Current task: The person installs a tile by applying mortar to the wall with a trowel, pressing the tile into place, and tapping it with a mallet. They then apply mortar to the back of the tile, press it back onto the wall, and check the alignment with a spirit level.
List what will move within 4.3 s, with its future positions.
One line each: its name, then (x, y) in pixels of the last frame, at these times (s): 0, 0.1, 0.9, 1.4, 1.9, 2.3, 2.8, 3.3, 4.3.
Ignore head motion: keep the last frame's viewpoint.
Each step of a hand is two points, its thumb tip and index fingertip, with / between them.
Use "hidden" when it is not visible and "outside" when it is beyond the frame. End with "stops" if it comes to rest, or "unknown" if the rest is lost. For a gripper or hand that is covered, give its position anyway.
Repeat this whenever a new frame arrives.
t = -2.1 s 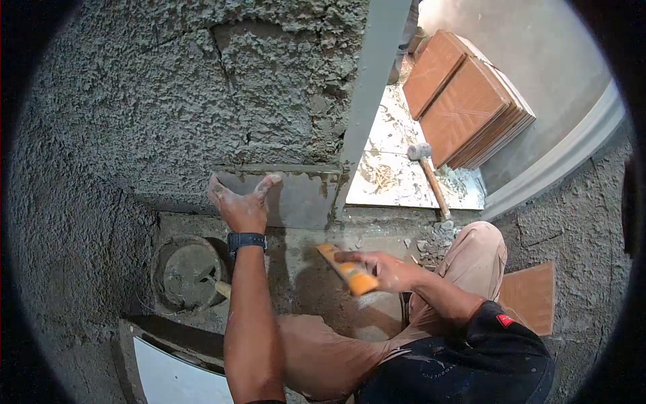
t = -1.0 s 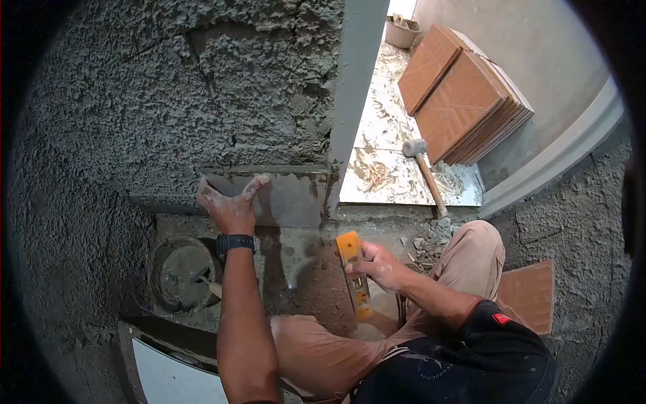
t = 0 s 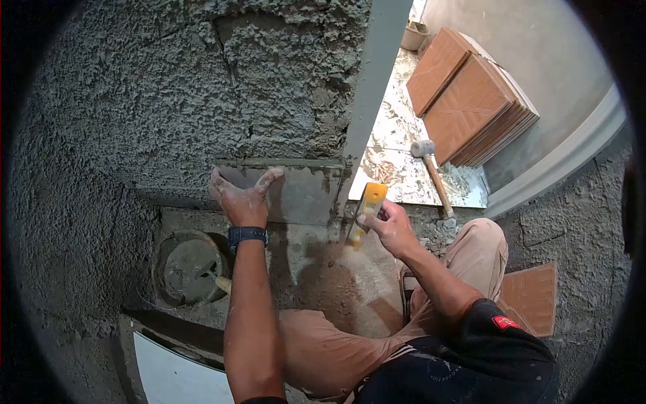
yellow spirit level: (365, 215) (364, 202) (349, 190) (349, 187) (351, 182) stops
left hand: (277, 171)/(214, 170) (277, 171)/(214, 170) (280, 172)/(213, 170) (281, 172)/(214, 171) (281, 170)/(213, 171) (280, 170)/(213, 171) (279, 169)/(214, 171) (281, 170)/(215, 172) (293, 178)/(212, 172)
right hand: (361, 219)/(360, 208) (358, 209)/(358, 196) (349, 191)/(351, 170) (349, 189)/(351, 169) (360, 181)/(367, 166) (361, 179)/(367, 168) (362, 179)/(366, 167) stops

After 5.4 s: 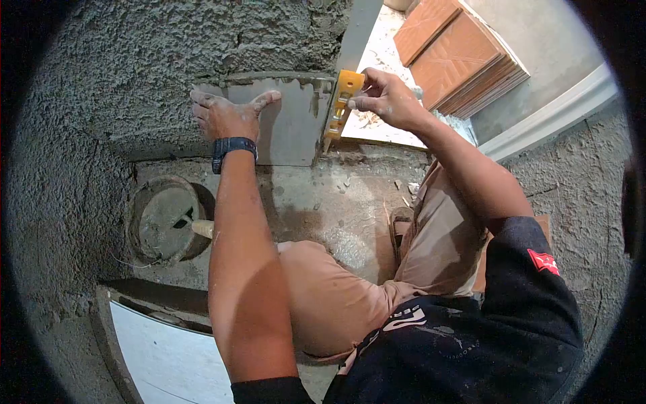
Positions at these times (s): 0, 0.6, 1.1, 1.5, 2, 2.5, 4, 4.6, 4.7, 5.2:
yellow spirit level: (342, 105) (342, 106) (341, 108) (340, 110) (339, 112) (339, 109) (341, 109) (341, 110) (341, 109) (373, 96)
left hand: (279, 96)/(189, 96) (278, 96)/(190, 97) (279, 96)/(189, 96) (278, 94)/(190, 95) (277, 94)/(192, 92) (276, 95)/(206, 97) (277, 87)/(210, 94) (280, 91)/(192, 93) (279, 90)/(194, 99) (279, 94)/(189, 99)
right hand: (351, 103)/(355, 91) (351, 103)/(353, 90) (349, 106)/(357, 97) (348, 106)/(353, 95) (348, 110)/(354, 98) (348, 105)/(354, 94) (347, 105)/(356, 98) (348, 105)/(357, 98) (349, 106)/(360, 99) (381, 86)/(382, 77)

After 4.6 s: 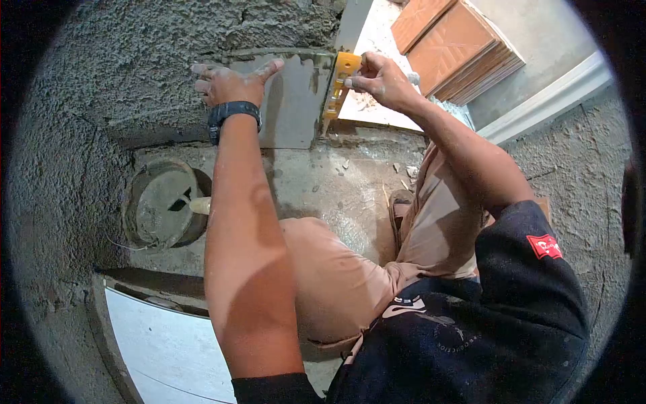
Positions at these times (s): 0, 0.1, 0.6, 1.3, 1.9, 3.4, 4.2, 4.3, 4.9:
yellow spirit level: (340, 86) (340, 85) (371, 70) (391, 62) (435, 46) (350, 106) (339, 96) stops
left hand: (281, 67)/(194, 70) (280, 65)/(196, 75) (280, 70)/(191, 76) (278, 72)/(192, 74) (274, 74)/(191, 76) (298, 52)/(252, 17) (259, 87)/(196, 74) stops
right hand: (347, 81)/(355, 75) (348, 82)/(359, 77) (379, 60)/(380, 53) (401, 58)/(395, 41) (446, 45)/(443, 29) (361, 108)/(361, 96) (348, 99)/(348, 88) stops

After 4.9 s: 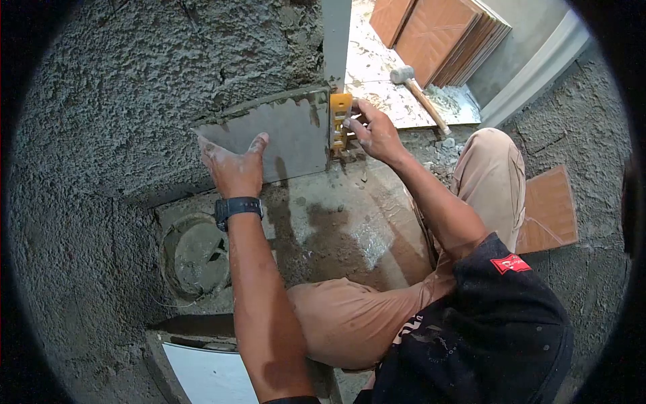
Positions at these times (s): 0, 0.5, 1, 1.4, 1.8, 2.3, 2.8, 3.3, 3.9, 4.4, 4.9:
right hand: (348, 122)/(349, 112) (348, 118)/(348, 109) (348, 120)/(346, 111) (347, 118)/(346, 110) (345, 117)/(346, 110) (347, 114)/(344, 108) (347, 115)/(345, 107) (347, 113)/(345, 107) (347, 115)/(348, 92) (347, 114)/(349, 91) (350, 113)/(360, 87)

